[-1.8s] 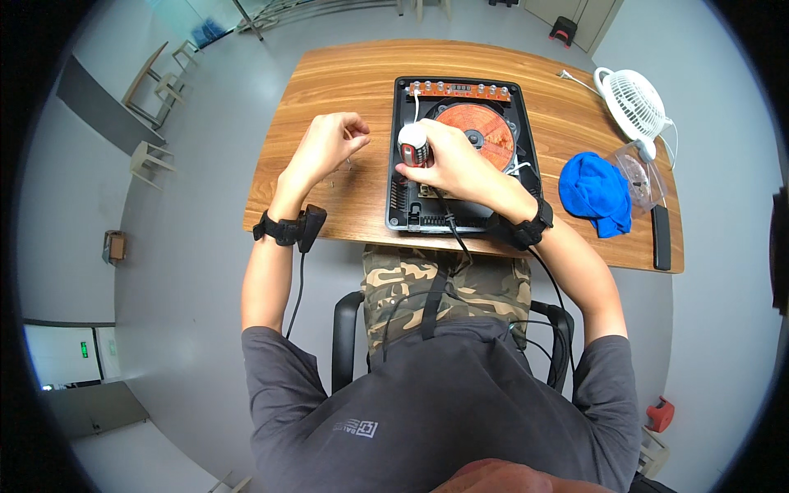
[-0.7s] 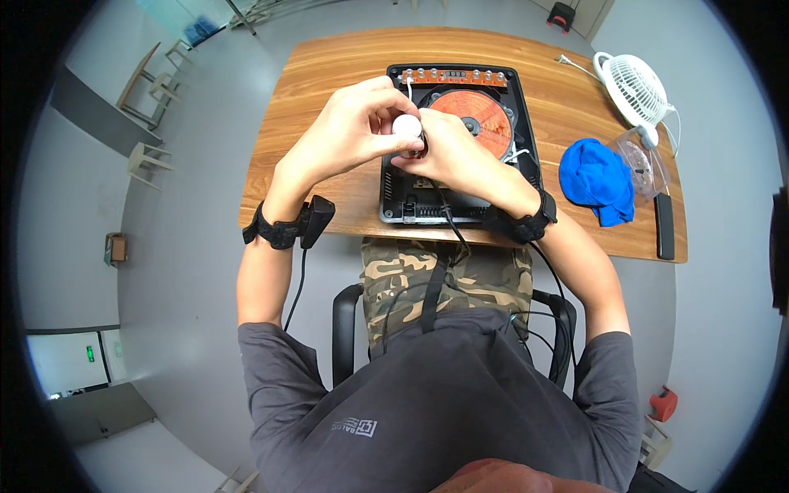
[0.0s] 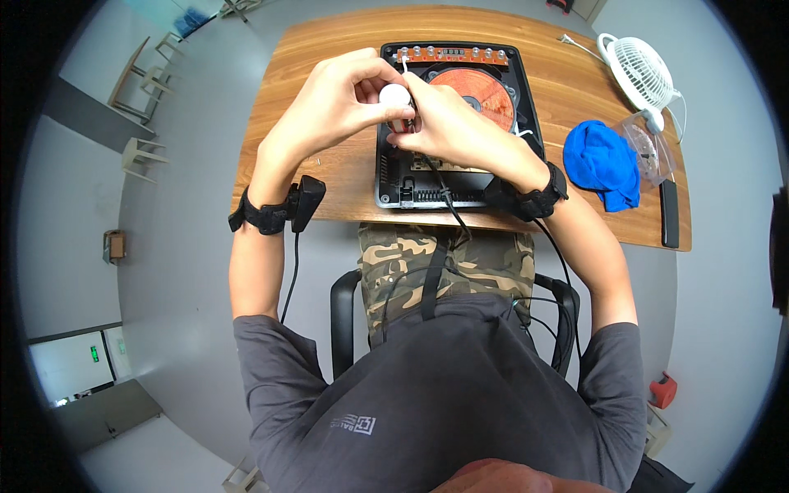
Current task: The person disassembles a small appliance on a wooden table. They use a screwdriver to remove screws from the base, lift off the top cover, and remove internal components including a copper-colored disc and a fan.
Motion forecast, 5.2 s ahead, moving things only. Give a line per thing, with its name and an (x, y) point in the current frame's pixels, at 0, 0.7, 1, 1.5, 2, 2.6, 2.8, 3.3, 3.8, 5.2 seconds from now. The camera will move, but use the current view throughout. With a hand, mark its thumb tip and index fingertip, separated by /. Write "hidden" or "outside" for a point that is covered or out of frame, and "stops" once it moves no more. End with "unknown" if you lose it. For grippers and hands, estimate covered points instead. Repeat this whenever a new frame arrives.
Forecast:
left hand: (409, 111)/(396, 89) (409, 114)/(412, 87) (409, 113)/(403, 92) (413, 112)/(407, 90) (413, 113)/(389, 99) (394, 113)/(401, 89) (403, 115)/(376, 98) (392, 113)/(406, 91) (415, 113)/(373, 98) (411, 111)/(366, 97)

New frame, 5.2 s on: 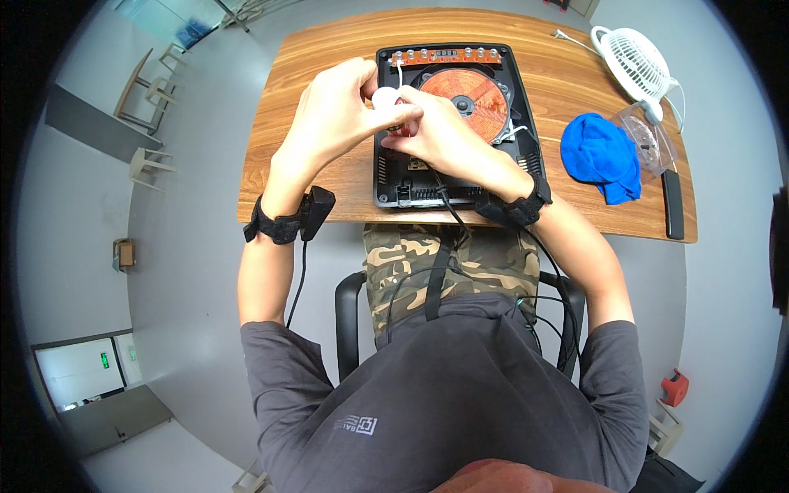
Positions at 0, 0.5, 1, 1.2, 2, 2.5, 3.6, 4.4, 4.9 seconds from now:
red and white handled screwdriver: (391, 111) (399, 111) (398, 110) (400, 108) (411, 77) (430, 48) (539, 102) stops
left hand: (404, 111)/(360, 100) (393, 115)/(403, 82) (392, 112)/(404, 80) (393, 111)/(403, 78) (400, 150)/(394, 140) (349, 133)/(345, 129) (317, 151)/(312, 144) (411, 146)/(412, 139) (414, 147)/(412, 140)
right hand: (386, 141)/(390, 110) (390, 137)/(397, 114) (391, 133)/(395, 109) (389, 137)/(393, 103) (394, 96)/(417, 77) (408, 61)/(426, 51) (528, 102)/(543, 104) (524, 91)/(542, 104) (470, 128)/(473, 118)

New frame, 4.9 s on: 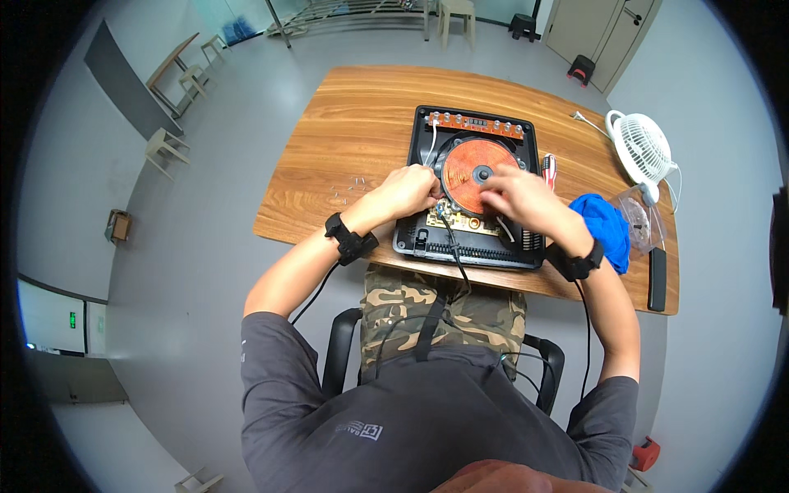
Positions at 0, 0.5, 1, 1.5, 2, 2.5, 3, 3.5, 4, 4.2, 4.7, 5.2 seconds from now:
left hand: (433, 201)/(432, 195) (433, 200)/(433, 195) (434, 201)/(435, 198) (434, 203)/(435, 199) (423, 190)/(423, 186) (420, 205)/(420, 197) (423, 205)/(420, 199) (423, 201)/(422, 198) (420, 194)/(417, 189) (419, 206)/(415, 200) stops
right hand: (488, 194)/(492, 186) (455, 215)/(454, 212) (452, 217)/(458, 216) (446, 218)/(462, 219) (448, 218)/(457, 218) (451, 218)/(449, 213) (453, 215)/(444, 207) (447, 217)/(438, 209) (447, 218)/(441, 212) stops

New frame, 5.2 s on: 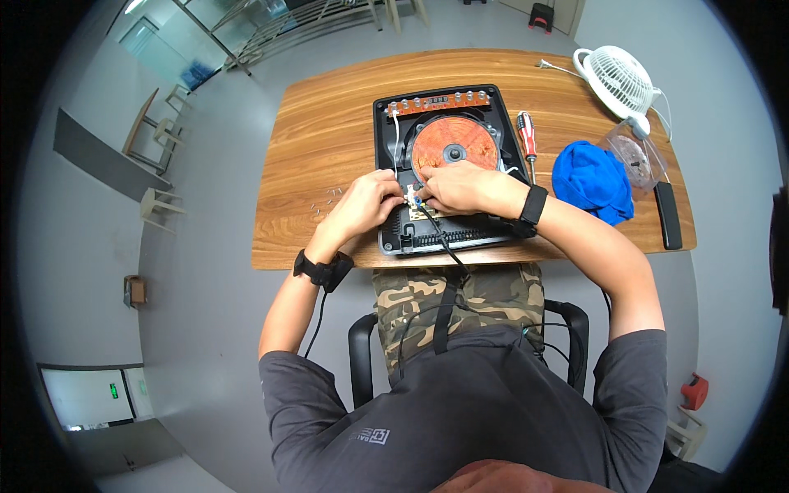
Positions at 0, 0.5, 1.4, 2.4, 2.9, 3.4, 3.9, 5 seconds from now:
copper coil disc: (454, 153) (454, 153) (454, 155) (458, 142) (432, 90) (444, 114) (451, 138) (472, 128)
yellow circuit board with heat sink: (434, 210) (434, 210) (434, 210) (434, 210) (424, 205) (429, 206) (433, 205) (450, 202)
left hand: (398, 201)/(399, 196) (399, 194)/(398, 190) (403, 195)/(403, 169) (418, 149)/(410, 127) (384, 99)/(378, 84) (401, 125)/(395, 108) (410, 145)/(405, 128) (431, 210)/(438, 182)
right hand: (431, 206)/(429, 202) (432, 206)/(422, 199) (463, 173)/(440, 128) (485, 186)/(461, 115) (467, 139)/(436, 61) (473, 159)/(450, 88) (469, 166)/(457, 107) (493, 92)/(488, 103)

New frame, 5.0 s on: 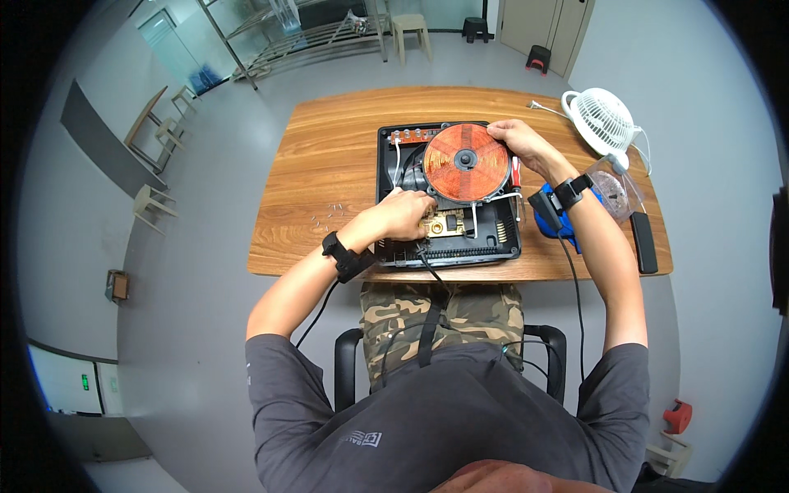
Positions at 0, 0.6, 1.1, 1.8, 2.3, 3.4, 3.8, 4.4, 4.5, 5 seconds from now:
copper coil disc: (465, 160) (475, 152) (495, 126) (479, 109) (326, 130) (332, 182) (325, 187) (323, 181) stops
yellow circuit board with heat sink: (441, 223) (445, 221) (469, 213) (448, 211) (301, 208) (299, 230) (297, 232) (294, 226) (287, 227) (287, 227)
left hand: (422, 231)/(431, 207) (417, 234)/(428, 196) (445, 228)/(459, 192) (424, 220)/(439, 177) (291, 229)/(298, 193) (286, 246)/(299, 219) (283, 253)/(293, 225) (277, 244)/(287, 215) (279, 229)/(288, 205) (415, 173)/(422, 162)
right hand: (486, 129)/(481, 138) (499, 119)/(491, 127) (530, 98)/(519, 103) (518, 73)/(506, 80) (358, 103)/(355, 110) (359, 164)/(358, 168) (347, 175)/(352, 169) (342, 164)/(343, 160) (350, 150)/(353, 147) (512, 153)/(529, 162)

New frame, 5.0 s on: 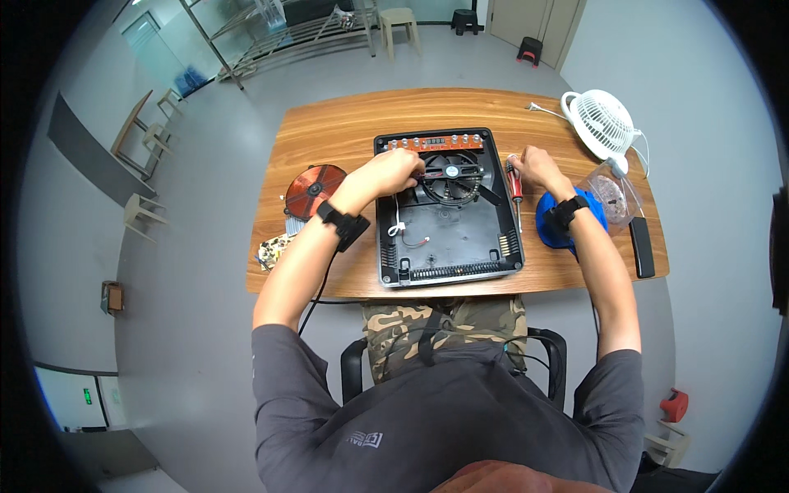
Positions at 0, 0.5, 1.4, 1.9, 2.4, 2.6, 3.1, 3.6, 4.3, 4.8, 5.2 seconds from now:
red and white handled screwdriver: (515, 184) (513, 180) (499, 115) (495, 126) (497, 126) (494, 126) (497, 131) (491, 132) (492, 129) stops
right hand: (509, 157)/(526, 164) (503, 169)/(521, 171) (484, 106)/(501, 97) (482, 118)/(498, 110) (481, 118)/(500, 111) (477, 121)/(499, 114) (480, 126)/(499, 114) (485, 124)/(493, 117) (477, 125)/(496, 122) (481, 126)/(497, 116) (483, 124)/(489, 113)

